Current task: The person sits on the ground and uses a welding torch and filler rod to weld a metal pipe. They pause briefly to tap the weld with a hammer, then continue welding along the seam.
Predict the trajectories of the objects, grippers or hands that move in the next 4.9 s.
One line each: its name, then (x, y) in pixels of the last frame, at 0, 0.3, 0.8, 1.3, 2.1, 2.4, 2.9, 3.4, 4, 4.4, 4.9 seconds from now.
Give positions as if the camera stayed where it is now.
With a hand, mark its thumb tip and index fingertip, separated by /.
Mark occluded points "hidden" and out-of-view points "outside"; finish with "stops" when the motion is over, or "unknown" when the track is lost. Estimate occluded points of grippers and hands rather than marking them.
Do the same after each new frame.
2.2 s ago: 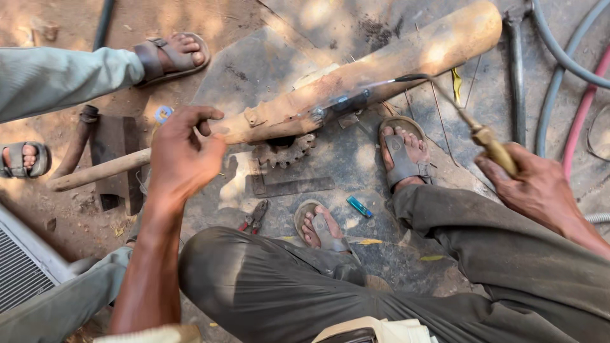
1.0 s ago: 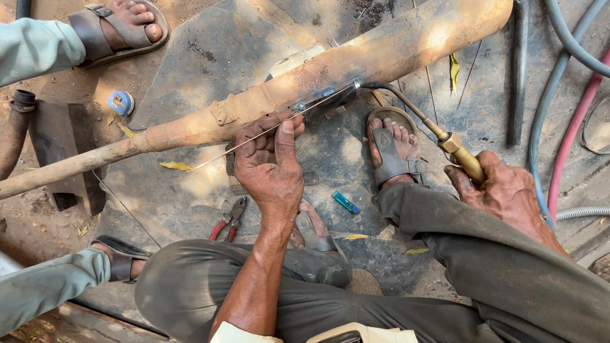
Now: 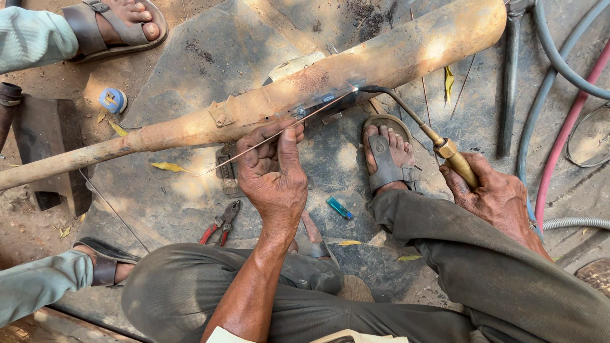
left hand: (289, 134)/(281, 126) (291, 137)/(284, 128) (293, 138)/(288, 135) (295, 135)/(290, 133) (295, 133)/(293, 136) (293, 138)/(291, 141) (293, 136)/(294, 141) (292, 135)/(292, 143) (293, 138)/(288, 137) (295, 135)/(290, 133) (294, 135)/(289, 132)
right hand: (444, 175)/(455, 159) (444, 176)/(454, 162) (441, 176)/(452, 163) (441, 177)/(451, 165) (439, 177)/(450, 167) stops

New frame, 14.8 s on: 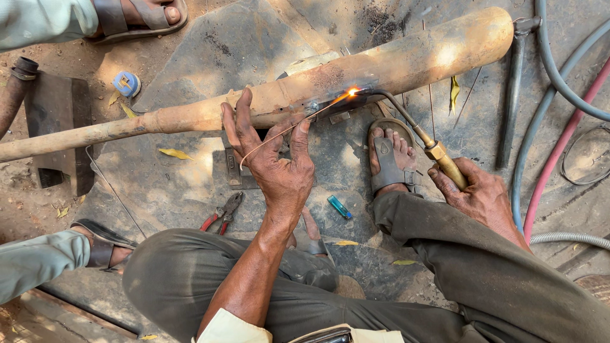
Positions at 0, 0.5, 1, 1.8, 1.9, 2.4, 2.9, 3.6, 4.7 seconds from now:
thin copper filler rod: (292, 128) (290, 127) (290, 128) (291, 127) (291, 127) (290, 128) (289, 129) (290, 129) (274, 132)
left hand: (310, 126)/(304, 122) (308, 127)/(303, 122) (309, 125)/(304, 122) (309, 125)/(303, 123) (309, 126)/(304, 123) (309, 126)/(303, 122) (308, 127)/(303, 123) (309, 129)/(301, 122) (275, 134)/(263, 133)

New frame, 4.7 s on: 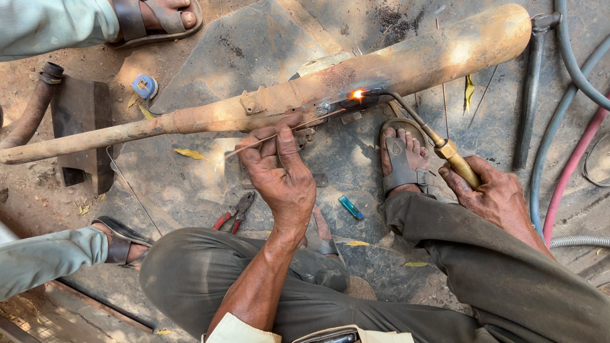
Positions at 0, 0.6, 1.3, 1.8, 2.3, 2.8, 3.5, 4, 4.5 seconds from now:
left hand: (287, 132)/(275, 131) (292, 133)/(286, 127) (295, 134)/(286, 128) (296, 133)/(289, 128) stops

